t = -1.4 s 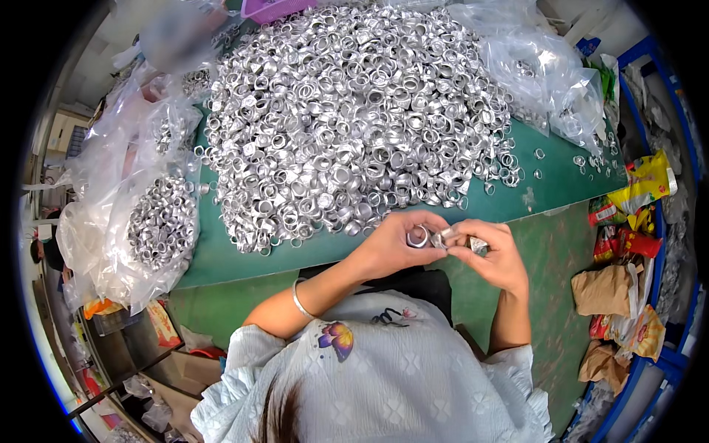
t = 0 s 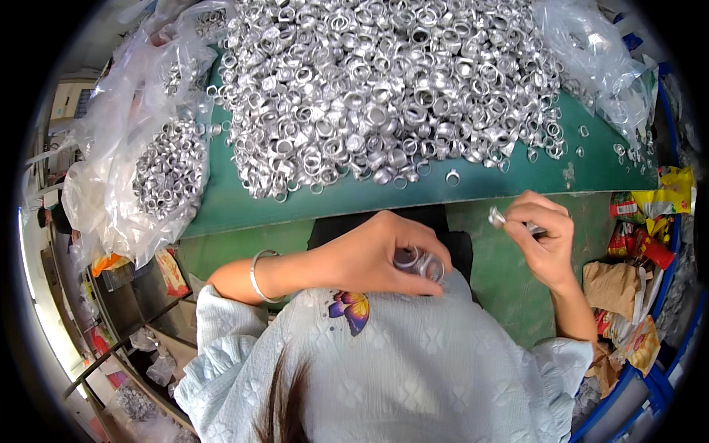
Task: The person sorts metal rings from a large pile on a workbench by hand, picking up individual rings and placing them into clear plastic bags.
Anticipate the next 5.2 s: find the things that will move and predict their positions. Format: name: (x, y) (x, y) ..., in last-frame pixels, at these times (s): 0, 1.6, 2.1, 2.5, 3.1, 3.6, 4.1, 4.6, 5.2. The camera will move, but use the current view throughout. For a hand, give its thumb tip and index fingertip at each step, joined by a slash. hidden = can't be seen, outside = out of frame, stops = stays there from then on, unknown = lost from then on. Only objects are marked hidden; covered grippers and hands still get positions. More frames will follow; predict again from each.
handful of silver rings: (421, 264) hidden (485, 93) (472, 173) (473, 185) (470, 191) hidden hidden (451, 185)
small bunch of silver rings: (532, 228) hidden (562, 111) (582, 159) (508, 160) hidden hidden hidden hidden
left hand: (435, 289)/(440, 269) (512, 109)/(516, 103) (492, 62)/(507, 83) (491, 180)/(507, 170) (474, 142)/(497, 159) (484, 164)/(489, 169) (492, 146)/(495, 143) (501, 115)/(502, 111) (459, 163)/(478, 162)
right hand: (506, 223)/(506, 220) (562, 113)/(556, 109) (567, 111)/(562, 104) (588, 147)/(584, 137) (512, 171)/(510, 154) (527, 119)/(532, 110) (517, 127)/(529, 109) (569, 123)/(566, 108) (518, 139)/(527, 136)

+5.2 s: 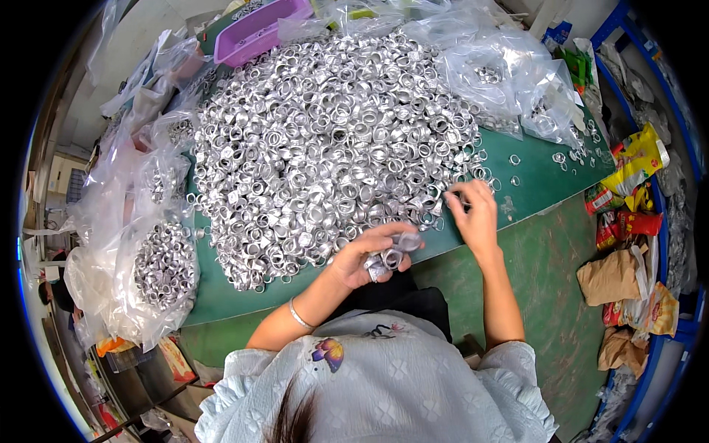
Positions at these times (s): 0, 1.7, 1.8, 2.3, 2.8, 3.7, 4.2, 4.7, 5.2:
handful of silver rings: (388, 257) (373, 275) (362, 276) (191, 263) hidden hidden hidden hidden hidden
handful of silver rings: hidden hidden hidden hidden hidden (453, 193) (455, 195) (456, 198) (472, 201)
left hand: (389, 238)/(409, 231) (360, 241)/(370, 250) (346, 243)/(354, 253) (181, 253)/(186, 235) (134, 269)/(135, 269) (397, 211)/(392, 203) (392, 209)/(393, 202) (395, 210)/(391, 207) (384, 188)/(383, 186)
right hand: (448, 196)/(455, 190) (379, 257)/(382, 245) (357, 265)/(359, 251) (168, 256)/(160, 236) (269, 282)/(264, 274) (458, 193)/(453, 194) (412, 232)/(423, 225) (455, 196)/(458, 197) (470, 201)/(464, 183)

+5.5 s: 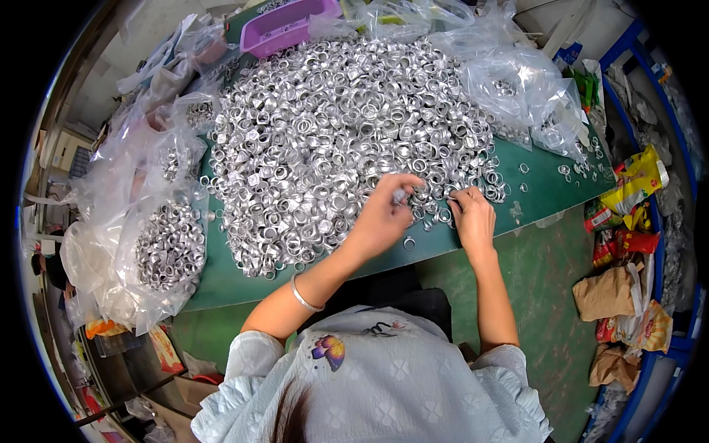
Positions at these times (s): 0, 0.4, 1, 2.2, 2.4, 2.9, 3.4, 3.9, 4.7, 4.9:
handful of silver rings: (481, 199) (477, 194) (485, 200) (492, 174) (493, 173) (479, 182) (449, 195) (438, 188) (380, 258) (374, 256)
left hand: (412, 207)/(418, 189) (412, 193)/(422, 181) (411, 192)/(418, 176) (384, 175)/(386, 166) (386, 174)/(390, 167) (383, 179)/(382, 164) (382, 160)/(376, 151) (348, 143)/(342, 114) (374, 228)/(399, 230) (365, 229)/(389, 226)
right hand: (452, 203)/(455, 196) (482, 184)/(475, 185) (499, 178)/(488, 183) (479, 173)/(493, 158) (479, 169)/(488, 153) (494, 161)/(483, 169) (449, 171)/(444, 179) (416, 178)/(417, 168) (374, 278)/(374, 236) (361, 269)/(367, 225)

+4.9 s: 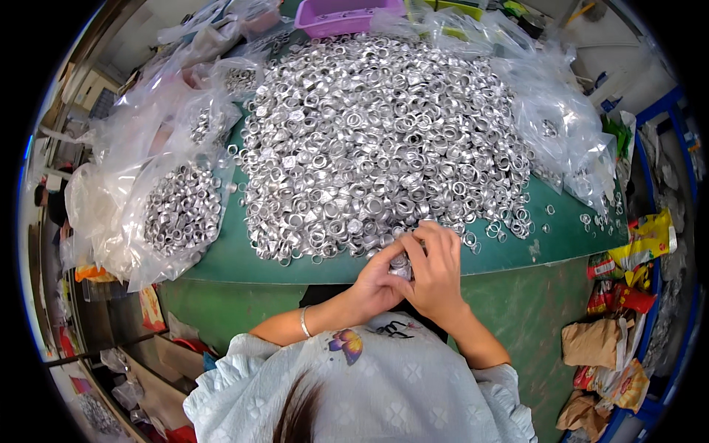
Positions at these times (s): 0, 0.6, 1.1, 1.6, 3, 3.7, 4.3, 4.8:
handful of silver rings: (401, 266) (168, 204) hidden hidden hidden hidden hidden hidden
handful of silver rings: hidden hidden hidden (441, 198) (408, 245) (454, 250) (450, 229) (417, 236)
left hand: (397, 237)/(420, 240) (172, 194)/(162, 191) (191, 191)/(178, 182) (355, 211)/(352, 194) outside (319, 245)/(326, 232) (344, 239)/(341, 229) (357, 251)/(380, 235)
right hand: (385, 277)/(403, 235) (418, 225)/(420, 218) (394, 215)/(382, 199) (434, 203)/(433, 184) (397, 245)/(401, 239) (452, 222)/(445, 209) (450, 202)/(446, 201) (416, 219)/(410, 213)

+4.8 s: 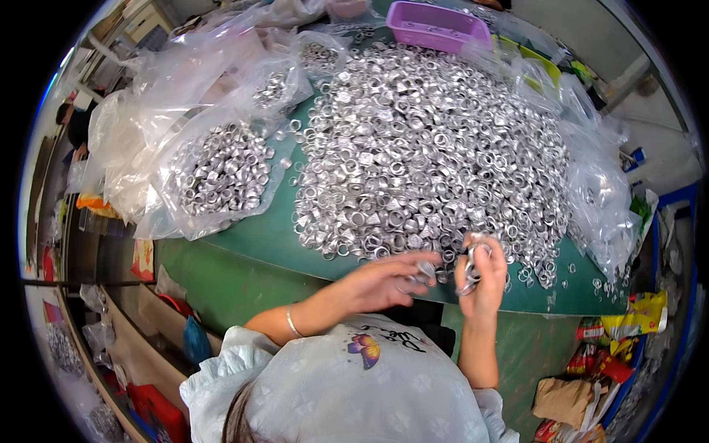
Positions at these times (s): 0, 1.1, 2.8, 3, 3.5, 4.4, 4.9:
handful of silver rings: hidden hidden (480, 229) (486, 235) (500, 248) (471, 264) (448, 279)
small bunch of silver rings: hidden hidden (415, 230) (416, 234) (417, 240) (400, 248) (390, 252)
left hand: (415, 266)/(435, 255) (213, 149)/(199, 146) (431, 240)/(436, 218) (420, 249)/(424, 231) (418, 242)/(415, 232) (409, 268)/(414, 249) (405, 256)/(409, 243)
right hand: (477, 250)/(472, 244) (475, 232)/(492, 219) (476, 223)/(483, 213) (497, 215)/(507, 199) (516, 234)/(506, 235) (472, 256)/(467, 244) (433, 273)/(435, 265)

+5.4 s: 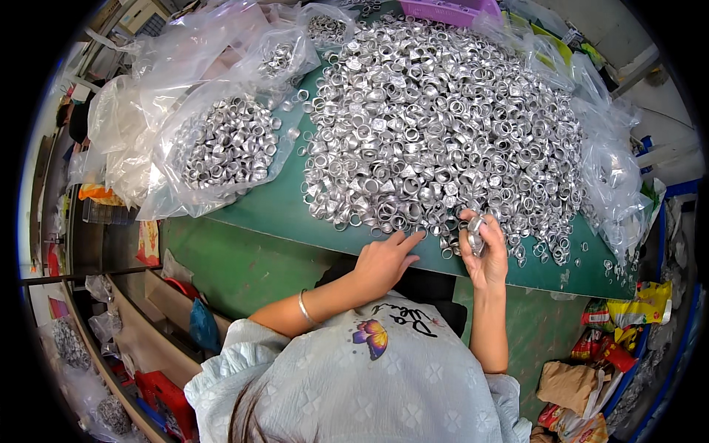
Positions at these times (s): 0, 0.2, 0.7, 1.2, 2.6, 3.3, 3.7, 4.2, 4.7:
handful of silver rings: (475, 235) (477, 230) (439, 256) (385, 245) hidden hidden hidden hidden hidden
small bunch of silver rings: (408, 243) (410, 251) (414, 271) hidden hidden hidden hidden hidden hidden
small bunch of silver rings: hidden hidden hidden hidden hidden (444, 199) (472, 207) hidden hidden
left hand: (413, 256)/(419, 237) (414, 254)/(417, 241) (423, 235)/(433, 250) (383, 209)/(403, 221) (218, 129)/(196, 120) (366, 208)/(374, 191) (358, 183)/(356, 160) (381, 230)/(390, 214) (400, 228)/(406, 220)
right hand: (480, 226)/(478, 225) (487, 223)/(486, 224) (420, 246)/(435, 249) (387, 254)/(385, 218) (424, 192)/(432, 180) (440, 204)/(440, 192) (469, 193)/(474, 198) (420, 243)/(433, 229) (421, 244)/(432, 224)

